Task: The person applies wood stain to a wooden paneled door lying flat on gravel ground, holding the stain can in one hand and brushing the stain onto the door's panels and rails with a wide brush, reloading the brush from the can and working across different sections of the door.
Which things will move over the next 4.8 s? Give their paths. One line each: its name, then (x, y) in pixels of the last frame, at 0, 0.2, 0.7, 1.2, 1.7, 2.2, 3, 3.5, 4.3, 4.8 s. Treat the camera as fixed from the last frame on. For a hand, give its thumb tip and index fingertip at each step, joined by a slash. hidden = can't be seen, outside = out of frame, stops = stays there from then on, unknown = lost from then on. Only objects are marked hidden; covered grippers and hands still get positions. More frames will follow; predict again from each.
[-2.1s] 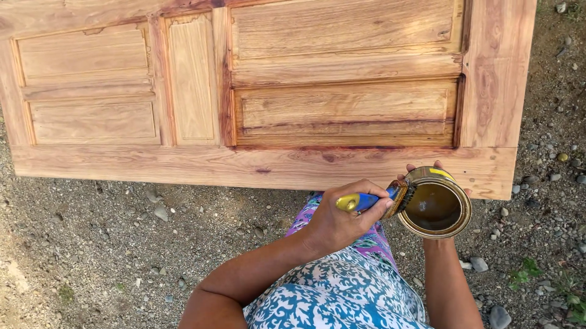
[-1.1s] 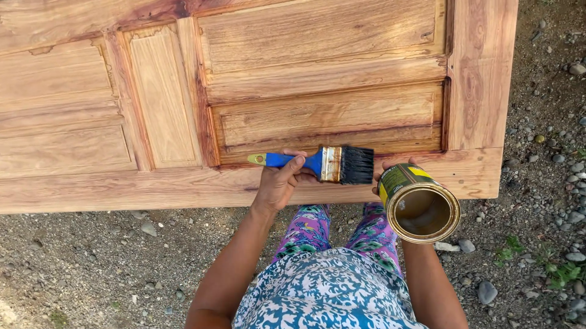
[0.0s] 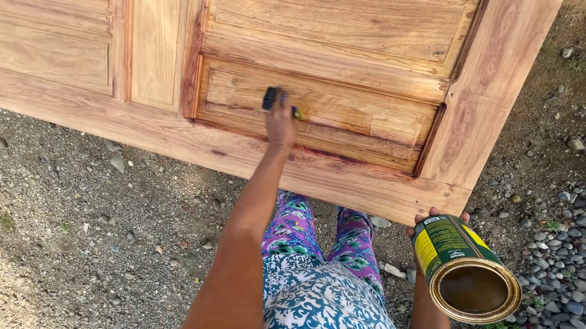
wide paintbrush with blue and yellow handle: (280, 102) (401, 123) (288, 84) (440, 127) (415, 120) (430, 129) (392, 149) (342, 123) (291, 132) (290, 149)
green and yellow can of wood stain: (465, 267) (487, 276) (510, 292) (532, 306) (536, 315) (532, 321) (528, 321) (531, 317) (503, 313) (449, 285)
left hand: (293, 111)/(289, 96) (404, 131)/(405, 124) (291, 77)/(286, 75) (439, 130)/(439, 124) (414, 115)/(410, 116) (428, 140)/(428, 135) (397, 149)/(393, 148) (348, 128)/(346, 127) (299, 141)/(301, 140) (292, 152)/(291, 151)
right hand: (471, 227)/(455, 218) (492, 246)/(488, 231) (515, 263)/(509, 248) (539, 285)/(534, 263) (544, 291)/(542, 272) (543, 292)/(544, 273) (538, 295)/(535, 275) (539, 287)/(537, 266) (506, 276)/(504, 260) (452, 251)/(444, 238)

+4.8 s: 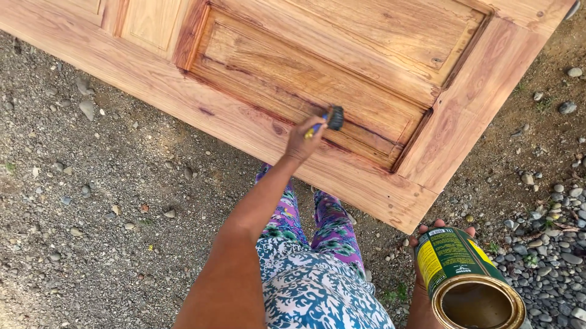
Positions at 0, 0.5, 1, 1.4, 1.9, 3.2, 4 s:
wide paintbrush with blue and yellow handle: (324, 122) (313, 102) (258, 44) (273, 60) (211, 26) (233, 29) (214, 49)
green and yellow can of wood stain: (466, 278) (413, 239) (385, 214) (370, 197) (360, 193) (355, 196) (353, 195)
left hand: (325, 126)/(325, 124) (318, 111)/(320, 103) (258, 40)/(258, 40) (275, 73)/(278, 59) (221, 34)/(224, 30) (246, 44)/(242, 36) (221, 62)/(220, 58)
right hand: (473, 247)/(469, 233) (420, 209)/(416, 195) (399, 182)/(387, 168) (382, 170)/(378, 153) (376, 161)/(366, 148) (370, 165)/(361, 146) (364, 167)/(365, 151)

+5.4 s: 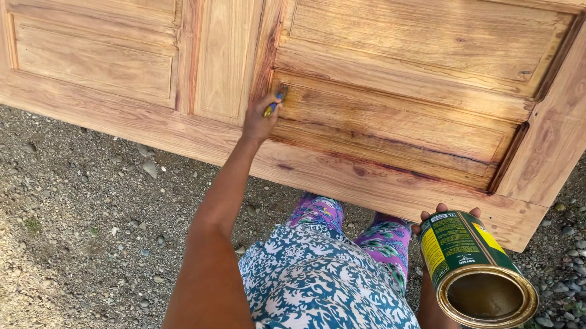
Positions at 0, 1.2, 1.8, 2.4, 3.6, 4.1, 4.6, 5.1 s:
wide paintbrush with blue and yellow handle: (277, 100) (273, 67) (293, 64) (299, 66) (297, 64) (448, 92) (384, 88) (377, 84)
green and yellow can of wood stain: (475, 267) (480, 269) (489, 278) (490, 279) (500, 283) (515, 288) (507, 291) (516, 290)
left hand: (283, 106)/(282, 102) (280, 77)/(278, 74) (297, 74)/(292, 68) (300, 70)/(303, 62) (301, 69)/(302, 62) (444, 94)/(446, 89) (391, 96)/(386, 89) (378, 90)/(377, 86)
right hand: (479, 223)/(463, 213) (481, 216)/(447, 212) (499, 233)/(485, 220) (497, 231)/(465, 225) (509, 237)/(484, 227) (524, 238)/(495, 227) (518, 251)/(515, 237) (526, 245)/(510, 234)

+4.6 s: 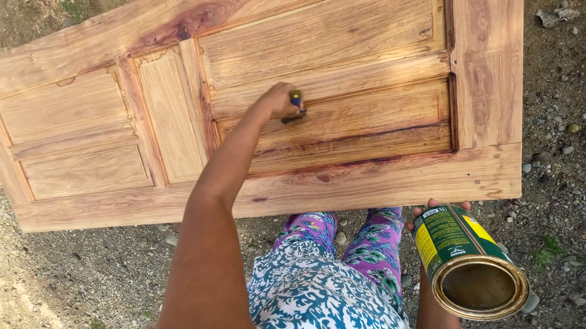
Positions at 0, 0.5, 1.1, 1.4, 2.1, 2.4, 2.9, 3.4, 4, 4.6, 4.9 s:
wide paintbrush with blue and yellow handle: (295, 105) (281, 106) (446, 89) (395, 80) (400, 84) (450, 69) (461, 48) (461, 69) (385, 214) outside outside
green and yellow can of wood stain: (470, 260) (474, 257) (518, 252) (573, 257) outside outside outside outside outside outside outside
left hand: (303, 110)/(298, 106) (284, 111)/(283, 108) (436, 101)/(439, 100) (396, 85)/(397, 80) (402, 93)/(404, 92) (445, 78)/(448, 77) (459, 59)/(465, 62) (465, 92)/(479, 83) (389, 224)/(390, 212) outside outside
right hand: (470, 214)/(457, 201) (473, 206)/(446, 201) (546, 229)/(512, 198) outside/(567, 199) outside outside outside outside outside/(559, 194) outside/(562, 292) outside/(552, 306)

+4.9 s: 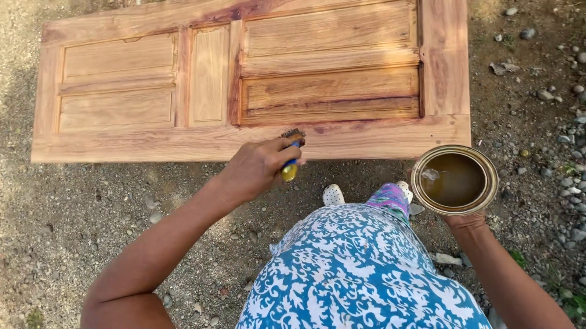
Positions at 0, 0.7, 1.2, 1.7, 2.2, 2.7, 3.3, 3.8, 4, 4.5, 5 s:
wide paintbrush with blue and yellow handle: (292, 152) (531, 207) (536, 200) (546, 200) (536, 191) (451, 149) (388, 79) (364, 9) (368, 12) (350, 41) (253, 52)
green and yellow can of wood stain: (454, 181) (482, 192) (500, 196) (502, 198) (499, 195) (492, 174) (438, 132) (447, 99) (480, 94) (496, 103) (433, 91)
left hand: (302, 167)/(300, 156) (548, 223)/(540, 208) (553, 209)/(533, 200) (564, 210)/(546, 201) (554, 199)/(544, 196) (438, 136)/(435, 138) (375, 66)/(376, 70) outside/(356, 4) (362, 5)/(361, 9) (347, 36)/(346, 38) (251, 48)/(250, 49)
right hand: (480, 159)/(443, 149) (533, 176)/(487, 149) (549, 178)/(500, 154) (548, 180)/(500, 157) (543, 179)/(495, 157) (527, 157)/(486, 137) (456, 122)/(435, 108) (452, 74)/(428, 73) (485, 72)/(466, 66) (491, 85)/(477, 77) (430, 78)/(422, 71)

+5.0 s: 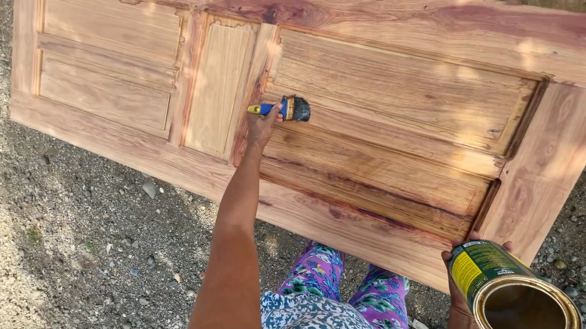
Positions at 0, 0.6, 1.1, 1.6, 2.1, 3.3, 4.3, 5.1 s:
wide paintbrush with blue and yellow handle: (282, 110) (265, 104) (236, 91) (230, 125) (247, 66) (266, 75) (314, 89) (452, 125)
green and yellow can of wood stain: (510, 292) (483, 280) (493, 283) (484, 280) (473, 281) hidden hidden outside
left hand: (281, 104)/(279, 104) (275, 110)/(272, 108) (241, 85)/(239, 86) (223, 117)/(223, 122) (250, 58)/(247, 62) (262, 60)/(258, 60) (311, 68)/(304, 70) (449, 101)/(438, 106)
right hand: (514, 263)/(508, 248) (489, 251)/(482, 239) (499, 262)/(488, 248) (493, 266)/(488, 252) (490, 267)/(484, 253) unknown

